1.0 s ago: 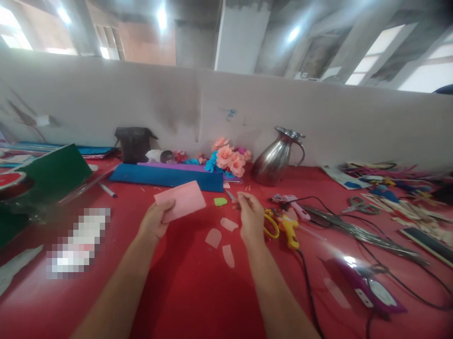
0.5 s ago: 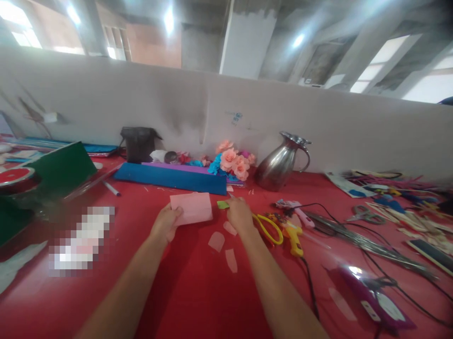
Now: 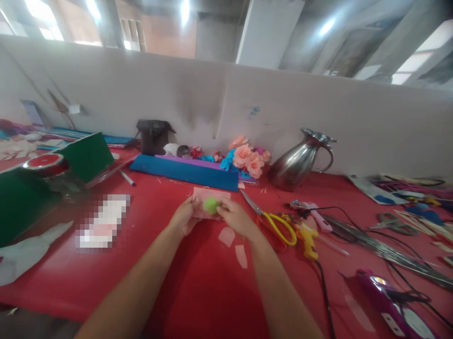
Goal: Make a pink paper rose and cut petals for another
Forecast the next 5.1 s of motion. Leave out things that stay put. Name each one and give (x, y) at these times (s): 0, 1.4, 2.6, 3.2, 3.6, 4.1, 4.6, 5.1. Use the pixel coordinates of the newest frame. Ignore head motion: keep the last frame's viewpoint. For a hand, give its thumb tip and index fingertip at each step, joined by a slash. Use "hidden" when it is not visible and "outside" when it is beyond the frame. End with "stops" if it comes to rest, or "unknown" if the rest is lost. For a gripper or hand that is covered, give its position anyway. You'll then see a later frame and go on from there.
pink paper sheet: (211, 200) (216, 197) (220, 197) (212, 193) (211, 191) (200, 184) (206, 186) (207, 186)
green petal template: (211, 205) (204, 205) (206, 205) (200, 204) (200, 203) (192, 196) (197, 200) (198, 199)
yellow and red handled scissors: (270, 221) (270, 221) (270, 221) (259, 214) (262, 218) (267, 218) (223, 231) (223, 227)
left hand: (201, 198)/(202, 199) (208, 204)/(206, 189) (214, 204)/(211, 194) (207, 202)/(202, 192) (205, 200)/(200, 191) (197, 193)/(191, 186) (202, 196)/(197, 187) (203, 197)/(198, 190)
right hand: (220, 207)/(215, 208) (238, 197)/(238, 195) (214, 205)/(219, 200) (262, 219)/(261, 209) (274, 233)/(266, 215) (262, 229)/(260, 211) (231, 225)/(225, 229) (222, 222)/(221, 226)

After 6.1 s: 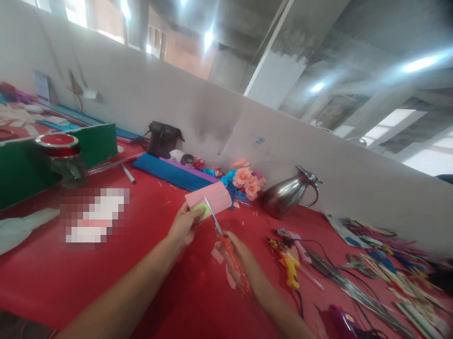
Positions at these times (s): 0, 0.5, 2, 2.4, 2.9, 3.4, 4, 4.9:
pink paper sheet: (210, 200) (217, 202) (208, 212) stops
green petal template: (201, 211) (207, 217) (201, 213) (204, 212) (209, 219) (216, 224) (215, 220) (215, 220)
yellow and red handled scissors: (226, 241) (229, 236) (233, 232) (257, 236) (253, 232) (266, 252) stops
narrow pink paper strip: hidden hidden (192, 203) (200, 202) (209, 209) (223, 215) (227, 219) (229, 221)
left hand: (206, 208)/(200, 200) (212, 216)/(209, 205) (204, 212)/(199, 204) (208, 213)/(203, 199) (217, 220)/(211, 203) (222, 229)/(219, 213) (219, 218)/(216, 214) (222, 224)/(219, 212)
right hand: (215, 240)/(216, 238) (223, 233)/(219, 234) (229, 226)/(225, 234) (254, 238)/(253, 237) (249, 232)/(246, 230) (222, 225)/(222, 227) stops

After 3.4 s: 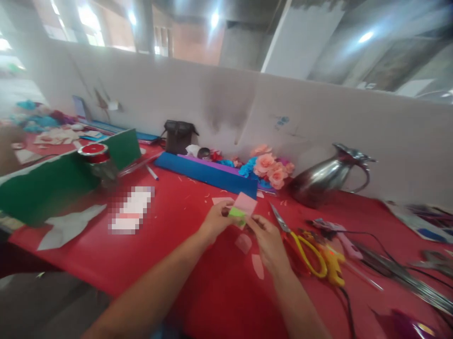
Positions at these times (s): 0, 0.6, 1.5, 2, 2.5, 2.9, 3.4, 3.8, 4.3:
narrow pink paper strip: (243, 206) (249, 210) (250, 212) stops
left hand: (244, 221)/(239, 205) (239, 210)/(236, 206) (243, 215)/(240, 203) (243, 215)/(240, 202) (243, 214)/(243, 212) (243, 213)/(243, 213) (243, 213)/(243, 215) (240, 213)/(240, 213) (243, 214)/(245, 215)

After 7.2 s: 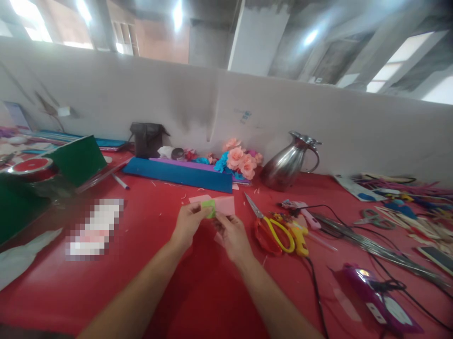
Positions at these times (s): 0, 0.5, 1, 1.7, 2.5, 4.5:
green petal template: (209, 207) (212, 207) (212, 211) (214, 214) (213, 215) (199, 202)
yellow and red handled scissors: (269, 227) (269, 227) (269, 227) (269, 227) (269, 227) (228, 249)
narrow pink paper strip: (222, 206) (225, 205) (226, 210) (228, 215) (228, 215) (211, 198)
left hand: (213, 208)/(214, 206) (214, 208)/(216, 212) (215, 210)/(218, 207) (218, 214)/(220, 213) (218, 215)/(220, 213) (201, 201)/(197, 200)
right hand: (216, 212)/(218, 215) (220, 214)/(224, 210) (227, 210)/(228, 208) (225, 209)/(225, 209) (224, 210)/(225, 207) (235, 258)/(227, 239)

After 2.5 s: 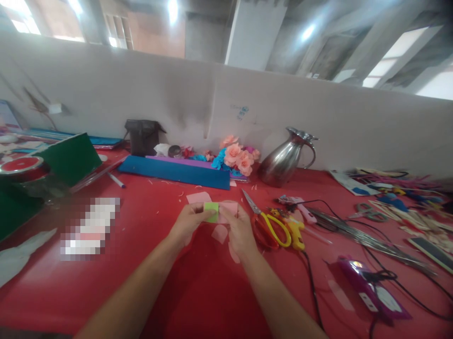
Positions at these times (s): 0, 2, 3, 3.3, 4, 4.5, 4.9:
green petal template: (211, 212) (196, 199) (199, 200) (199, 201) (199, 203) (198, 203) (199, 198)
yellow and red handled scissors: (266, 223) (226, 244) (223, 241) (224, 241) (224, 242) (224, 244) (237, 207)
narrow pink paper strip: (225, 211) (209, 195) (212, 197) (211, 198) hidden hidden hidden
left hand: (216, 211)/(217, 209) (198, 198)/(195, 197) (200, 200)/(199, 199) (200, 200)/(199, 199) (200, 203)/(199, 202) (200, 202)/(198, 202) (203, 198)/(203, 198)
right hand: (222, 206)/(222, 203) (232, 254)/(225, 235) (226, 248)/(222, 229) (226, 243)/(219, 229) (225, 233)/(216, 235) (225, 237)/(216, 254) (225, 210)/(228, 204)

